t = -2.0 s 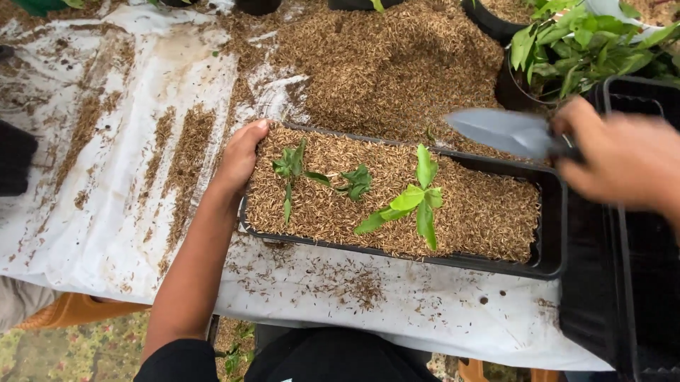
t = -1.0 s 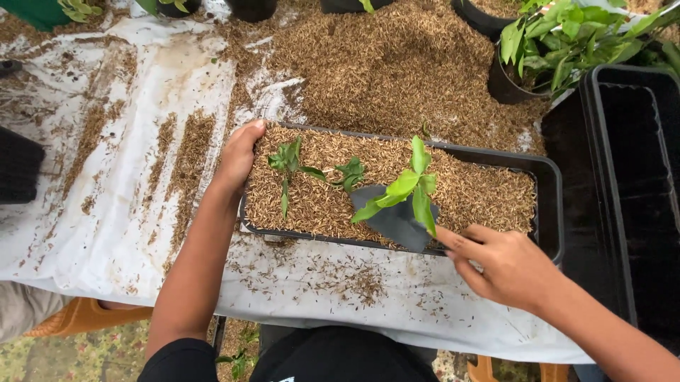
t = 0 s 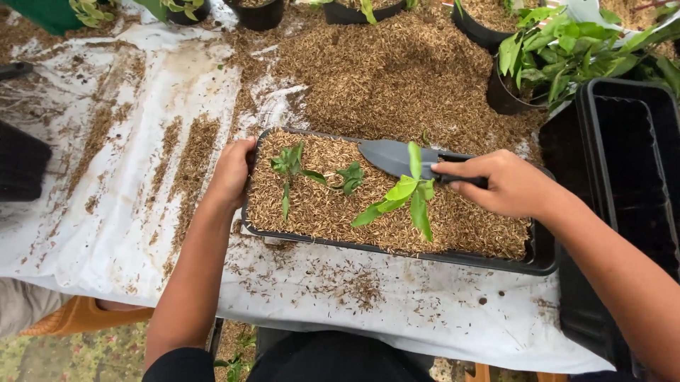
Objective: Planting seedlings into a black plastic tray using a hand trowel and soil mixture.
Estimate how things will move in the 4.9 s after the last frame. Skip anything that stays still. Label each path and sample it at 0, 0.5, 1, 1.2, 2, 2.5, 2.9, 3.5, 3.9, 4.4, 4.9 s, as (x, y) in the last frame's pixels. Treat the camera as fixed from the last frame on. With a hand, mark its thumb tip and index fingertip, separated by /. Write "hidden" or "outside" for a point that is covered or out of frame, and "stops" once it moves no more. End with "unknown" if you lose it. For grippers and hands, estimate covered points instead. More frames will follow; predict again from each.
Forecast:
black hand trowel: (423, 163) (414, 169) (452, 177) (448, 176) (529, 257) (413, 230) (412, 229) (522, 262) (523, 225) (487, 234) hidden
black rectangular tray with soil and seedlings: (397, 199) (397, 199) (397, 199) (397, 199) (397, 199) (397, 199) (397, 199) (385, 200) (340, 200) (324, 199) (344, 202)
left hand: (254, 140)/(258, 156) (236, 129)/(257, 157) (255, 147)/(257, 153) (247, 152)/(253, 154) (245, 143)/(255, 156) (239, 143)/(253, 159) (241, 143)/(255, 156) (241, 142)/(247, 155) (193, 139)/(195, 151) (179, 133)/(189, 126) (206, 138)/(215, 132)
right hand: (455, 184)/(431, 169) (446, 189)/(421, 176) (482, 193)/(460, 176) (481, 192)/(458, 177) (565, 290)/(542, 256) (454, 251)/(433, 229) (453, 246)/(430, 227) (547, 294)/(539, 264) (517, 259)/(527, 234) (511, 226)/(506, 211) (424, 214)/(404, 215)

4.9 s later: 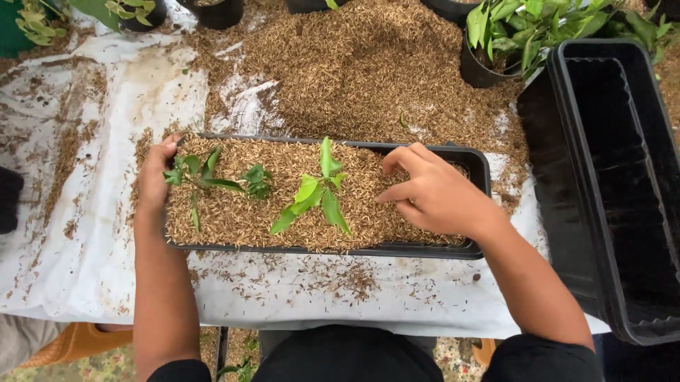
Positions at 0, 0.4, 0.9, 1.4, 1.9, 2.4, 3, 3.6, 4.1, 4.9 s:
left hand: (174, 146)/(184, 139) (169, 145)/(179, 143) (169, 147)/(177, 141) (170, 146)/(176, 139) (167, 144)/(179, 142) (167, 145)/(178, 139) (166, 146)/(177, 139) (175, 130)/(183, 125) (195, 112)/(203, 107) (174, 131)/(183, 123)
right hand: (402, 198)/(383, 202) (397, 196)/(381, 202) (390, 193)/(388, 197) (390, 193)/(385, 205) (382, 201)/(389, 199) (387, 200)/(398, 206) (386, 199)/(404, 203) (437, 116)/(438, 125) (510, 32)/(518, 28) (522, 26)/(537, 16)

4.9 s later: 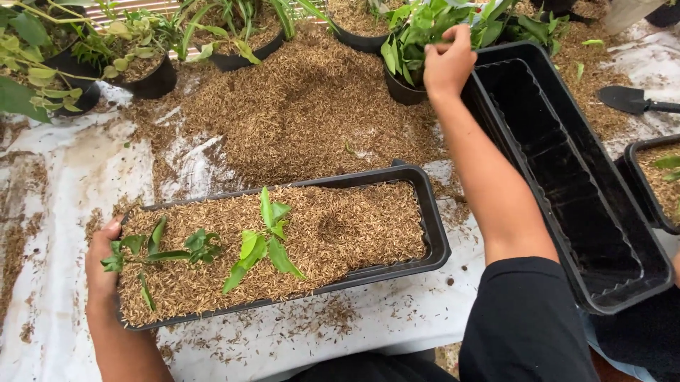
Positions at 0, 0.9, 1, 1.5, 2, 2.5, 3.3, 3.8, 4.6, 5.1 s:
thin seedling with pale leaves and root ball: hidden hidden hidden hidden hidden hidden (432, 60) (433, 63) (341, 215) (344, 223)
left hand: (118, 211)/(130, 200) (112, 233)/(124, 220) (112, 230)/(125, 220) (112, 232)/(124, 219) (111, 232)/(124, 219) (114, 232)/(122, 219) (115, 234)/(126, 219) (107, 219)/(117, 207) (306, 220)/(329, 197) (338, 231)/(332, 212)
right hand: (432, 48)/(441, 39) (421, 77)/(421, 73) (419, 69)/(423, 58) (420, 37)/(425, 36) (450, 25)/(450, 6) (433, 58)/(444, 57) (423, 54)/(426, 56) (441, 62)/(444, 62) (346, 239)/(348, 233) (341, 244)/(338, 248)

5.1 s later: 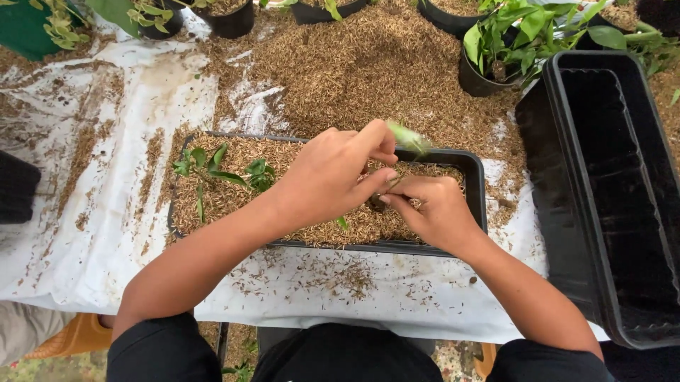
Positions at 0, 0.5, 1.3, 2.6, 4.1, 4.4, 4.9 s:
black hand trowel: hidden hidden hidden (437, 52) (437, 88) (455, 101) (462, 147)
thin seedling with pale leaves and root ball: (395, 173) (401, 172) (409, 150) (392, 146) (394, 152) (395, 146) (395, 144)
left hand: (391, 175)/(390, 155) (409, 174)/(417, 153) (415, 161)/(423, 154) (400, 146)/(405, 143) (407, 141)/(410, 149) (415, 128)/(413, 137) (418, 125)/(409, 133)
right hand: (384, 195)/(381, 198) (390, 201)/(385, 201) (498, 163)/(485, 153) (445, 67)/(444, 72) (444, 100)/(442, 106) (456, 122)/(463, 117) (475, 154)/(472, 161)

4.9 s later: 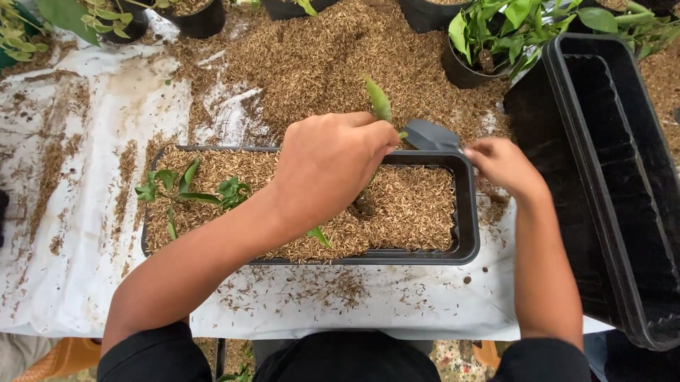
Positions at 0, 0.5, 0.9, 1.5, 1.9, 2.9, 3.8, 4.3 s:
black hand trowel: (452, 144) (396, 104) (435, 116) (455, 171) (450, 179) (497, 208) (384, 107) (449, 116)
thin seedling with pale leaves and root ball: (377, 157) (384, 156) (393, 158) (401, 158) (404, 157) (403, 158) (393, 170) (393, 170)
left hand: (400, 137)/(391, 144) (411, 141)/(386, 157) (413, 143)/(398, 164) (429, 152)/(406, 169) (430, 153)/(402, 173) (424, 144)/(399, 172) (366, 165)/(383, 148) (48, 135)/(60, 126)
right hand: (465, 152)/(462, 158) (402, 102)/(398, 103) (446, 124)/(444, 118) (467, 182)/(463, 169) (470, 189)/(467, 175) (534, 219)/(529, 205) (393, 109)/(394, 102) (464, 127)/(464, 116)

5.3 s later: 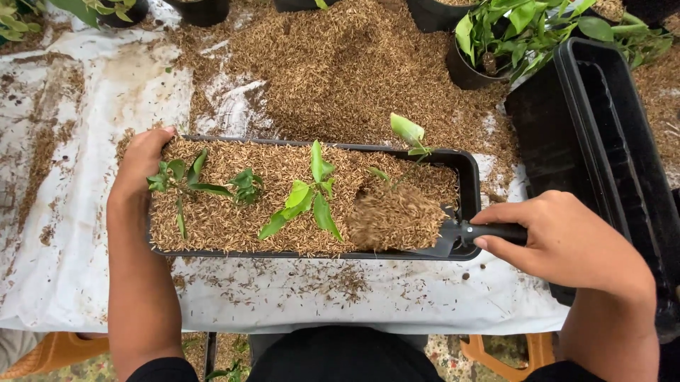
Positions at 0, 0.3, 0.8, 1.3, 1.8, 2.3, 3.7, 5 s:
black hand trowel: (448, 231) (466, 241) (498, 233) (454, 114) (423, 108) (464, 124) (564, 137) (453, 197)
black rectangular tray with soil and seedlings: (314, 198) (314, 198) (314, 198) (314, 198) (314, 198) (314, 198) (329, 183) (330, 186)
right hand: (480, 241)/(474, 228) (498, 253)/(493, 237) (530, 247)/(519, 225) (468, 121)/(465, 125) (446, 122)/(442, 107) (479, 152)/(483, 135) (556, 154)/(534, 139) (430, 191)/(423, 192)

